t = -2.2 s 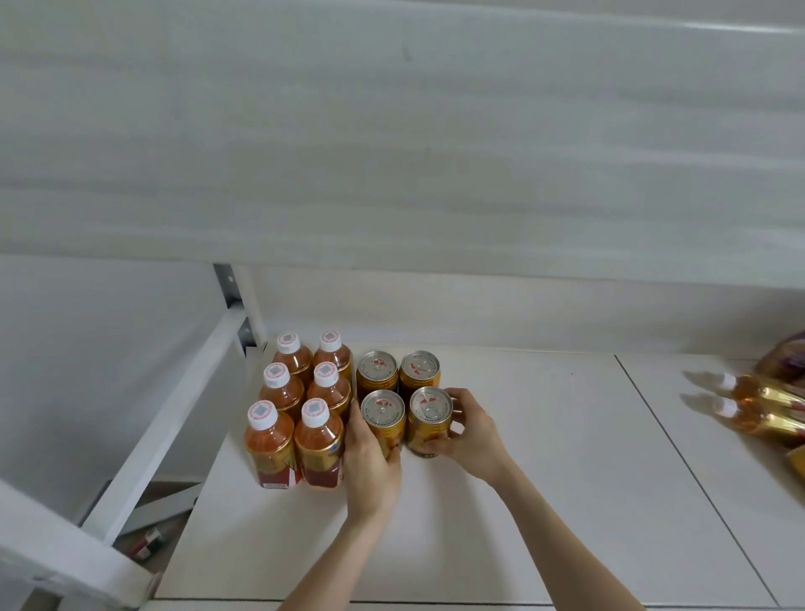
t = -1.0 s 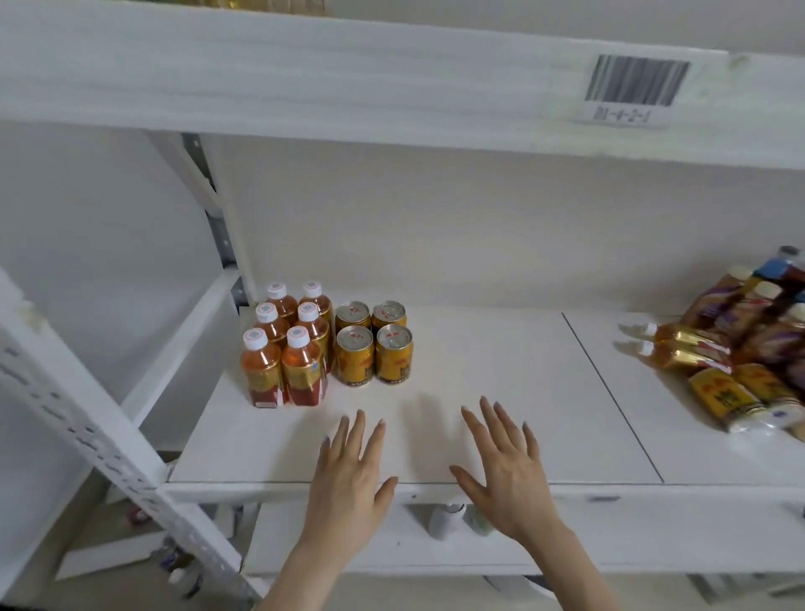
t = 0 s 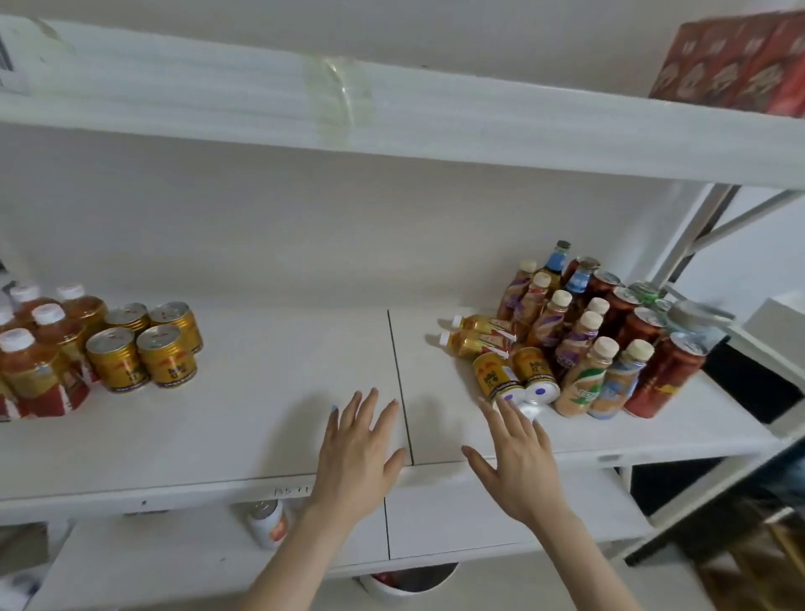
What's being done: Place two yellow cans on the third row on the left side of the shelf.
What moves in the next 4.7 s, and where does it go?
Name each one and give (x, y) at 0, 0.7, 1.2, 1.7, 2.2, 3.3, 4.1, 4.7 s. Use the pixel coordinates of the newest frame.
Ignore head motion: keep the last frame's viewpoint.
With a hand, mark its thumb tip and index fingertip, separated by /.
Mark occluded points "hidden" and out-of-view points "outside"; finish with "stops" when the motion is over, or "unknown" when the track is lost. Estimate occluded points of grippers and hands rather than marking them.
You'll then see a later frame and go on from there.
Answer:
yellow can: (497, 379) (493, 386) (484, 393) (467, 386) (469, 398) (350, 428) (177, 429) (127, 406)
yellow can: (535, 373) (527, 366) (526, 381) (518, 366) (522, 383) (423, 421) (227, 410) (145, 392)
left hand: (400, 461)/(391, 412) (517, 396)/(477, 353) (514, 363)/(489, 355) (491, 368)/(469, 353) (498, 402)/(475, 369) (360, 454)/(339, 410) (156, 455)/(138, 406) (97, 425)/(86, 378)
right hand: (464, 444)/(481, 411) (519, 354)/(526, 340) (515, 355)/(526, 348) (510, 366)/(528, 337) (515, 399)/(532, 372) (402, 439)/(434, 400) (194, 433)/(235, 388) (111, 414)/(154, 371)

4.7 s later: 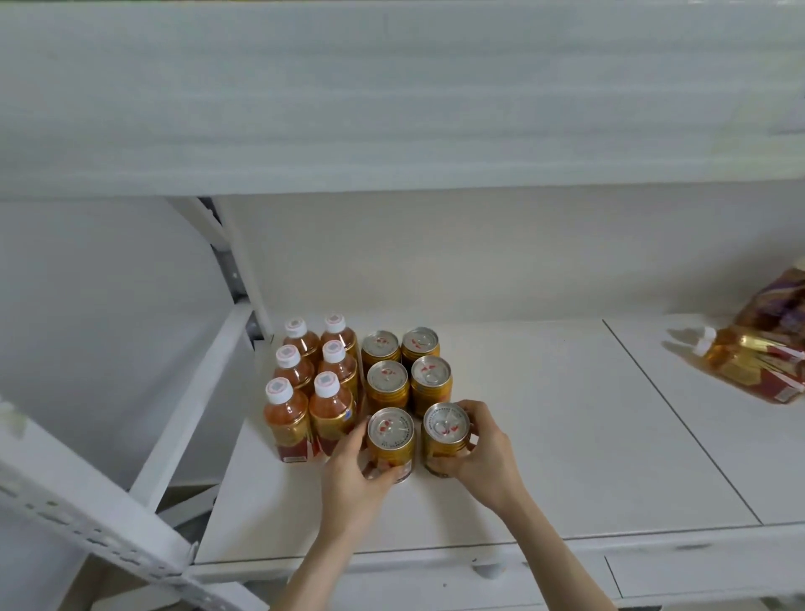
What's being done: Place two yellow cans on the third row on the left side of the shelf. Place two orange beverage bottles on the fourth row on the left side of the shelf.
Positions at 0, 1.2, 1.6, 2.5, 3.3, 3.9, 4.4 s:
orange beverage bottle: (758, 345) (758, 345) (758, 345) (758, 345) (754, 342) (711, 343) (745, 353)
left hand: (407, 473)/(379, 420) (411, 489)/(372, 435) (497, 503)/(467, 438) (754, 508)/(705, 446) (793, 382)/(731, 367) (772, 361)/(735, 359) (785, 384)/(731, 353)
right hand: (429, 463)/(452, 413) (467, 460)/(485, 405) (561, 472)/(571, 425) outside outside/(802, 328) (757, 351)/(746, 332) (781, 368)/(779, 337)

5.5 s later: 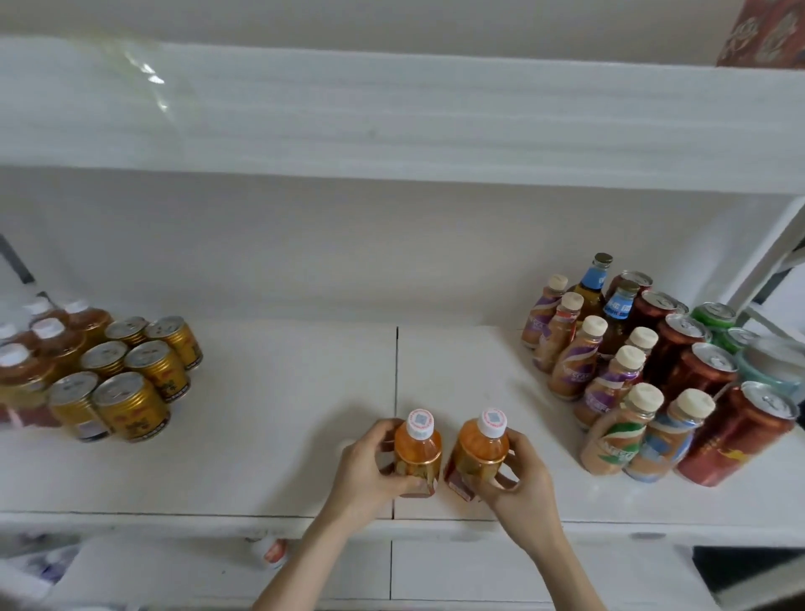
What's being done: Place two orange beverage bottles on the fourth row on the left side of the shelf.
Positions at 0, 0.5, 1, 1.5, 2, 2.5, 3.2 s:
orange beverage bottle: (418, 455) (276, 477) (103, 472) outside outside outside outside
orange beverage bottle: (479, 455) (339, 475) (172, 470) outside outside (4, 422) outside
left hand: (426, 490)/(412, 433) (280, 517)/(275, 454) (106, 506)/(100, 442) outside outside outside outside
right hand: (471, 482)/(485, 438) (324, 505)/(349, 453) (151, 501)/(184, 444) outside/(11, 426) outside/(14, 401) outside/(21, 401) outside/(14, 413)

